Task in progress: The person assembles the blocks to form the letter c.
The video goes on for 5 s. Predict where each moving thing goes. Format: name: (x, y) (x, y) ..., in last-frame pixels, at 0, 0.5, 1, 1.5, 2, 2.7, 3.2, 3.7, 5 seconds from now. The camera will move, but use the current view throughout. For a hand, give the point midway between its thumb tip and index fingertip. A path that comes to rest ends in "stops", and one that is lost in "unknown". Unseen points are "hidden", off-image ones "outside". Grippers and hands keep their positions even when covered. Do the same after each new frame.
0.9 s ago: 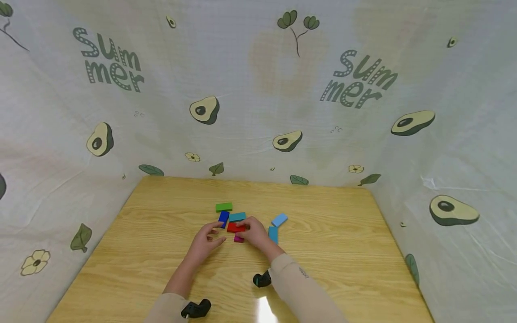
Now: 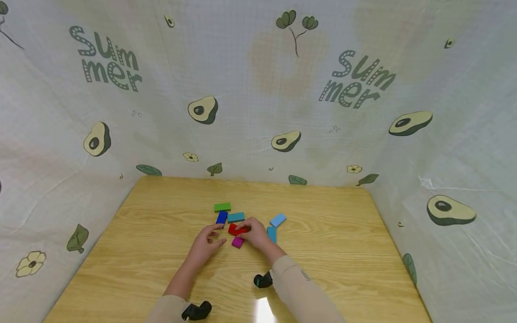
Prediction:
red block: (237, 231) (243, 228) (261, 221) (277, 218) (289, 220) (296, 224) (296, 221) stops
left hand: (224, 235) (231, 233) (245, 230) (262, 230) (273, 235) (276, 238) stops
right hand: (236, 236) (243, 233) (260, 226) (276, 222) (288, 224) (297, 226) (298, 223) (300, 219) (301, 219)

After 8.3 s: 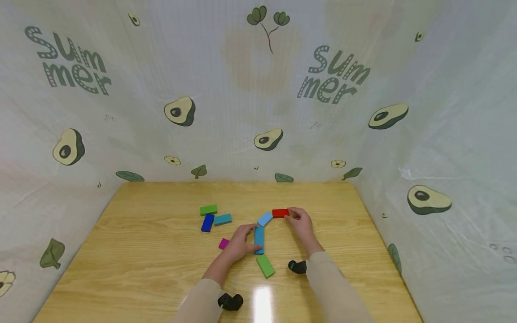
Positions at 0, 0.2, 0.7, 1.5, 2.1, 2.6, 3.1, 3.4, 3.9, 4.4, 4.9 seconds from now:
teal rectangular block: (223, 219) (223, 219) (223, 219) (223, 219) (221, 220) (221, 220) (222, 220) (225, 220) (236, 217) (255, 221) (270, 231)
left hand: (261, 238) (259, 235) (237, 228) (212, 230) (203, 233) (201, 233) (203, 233) (210, 234) (222, 234) (239, 236) (254, 242)
right hand: (288, 214) (284, 211) (257, 214) (223, 224) (215, 225) (215, 225) (217, 224) (220, 223) (231, 220) (250, 222) (266, 233)

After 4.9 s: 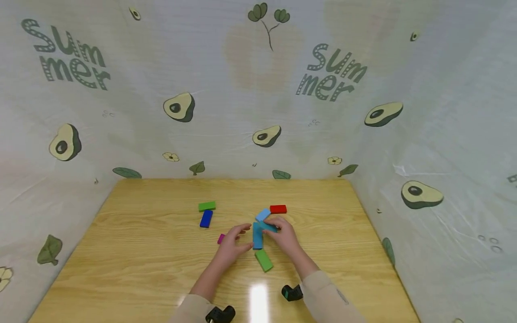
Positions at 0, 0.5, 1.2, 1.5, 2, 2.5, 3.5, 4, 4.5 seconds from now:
teal rectangular block: (268, 227) (279, 238) (286, 256) (287, 258) (287, 259) (285, 262) (284, 271) stops
left hand: (253, 237) (261, 244) (263, 254) (264, 256) (264, 253) stops
right hand: (264, 229) (275, 240) (282, 259) (283, 260) (281, 261) (281, 265) (285, 276) stops

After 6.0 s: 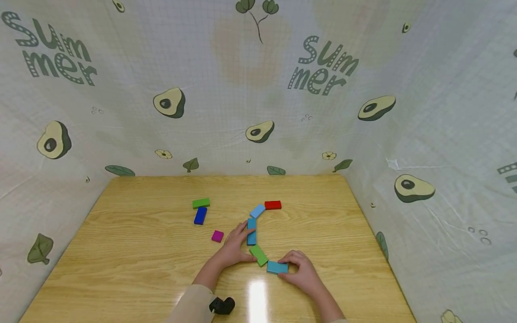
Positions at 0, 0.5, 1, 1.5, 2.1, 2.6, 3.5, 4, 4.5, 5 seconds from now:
right hand: (279, 273) (276, 271) (268, 270) (268, 270) (268, 272) (273, 262) (242, 224) (216, 222) (200, 224) (196, 222)

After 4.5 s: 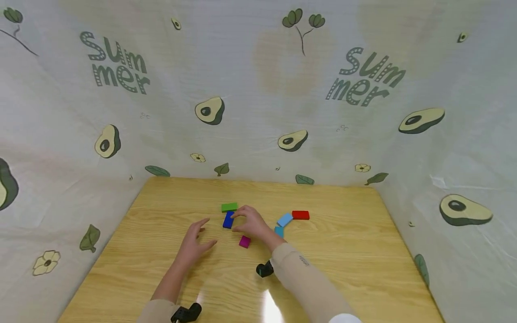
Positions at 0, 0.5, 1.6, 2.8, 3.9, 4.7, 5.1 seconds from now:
dark blue block: (229, 220) (229, 220) (241, 218) (280, 223) (313, 219) (323, 219) (322, 219)
left hand: (211, 233) (205, 235) (217, 235) (263, 237) (285, 241) (286, 246) (286, 246)
right hand: (231, 227) (227, 226) (239, 224) (279, 228) (313, 224) (323, 221) (322, 221)

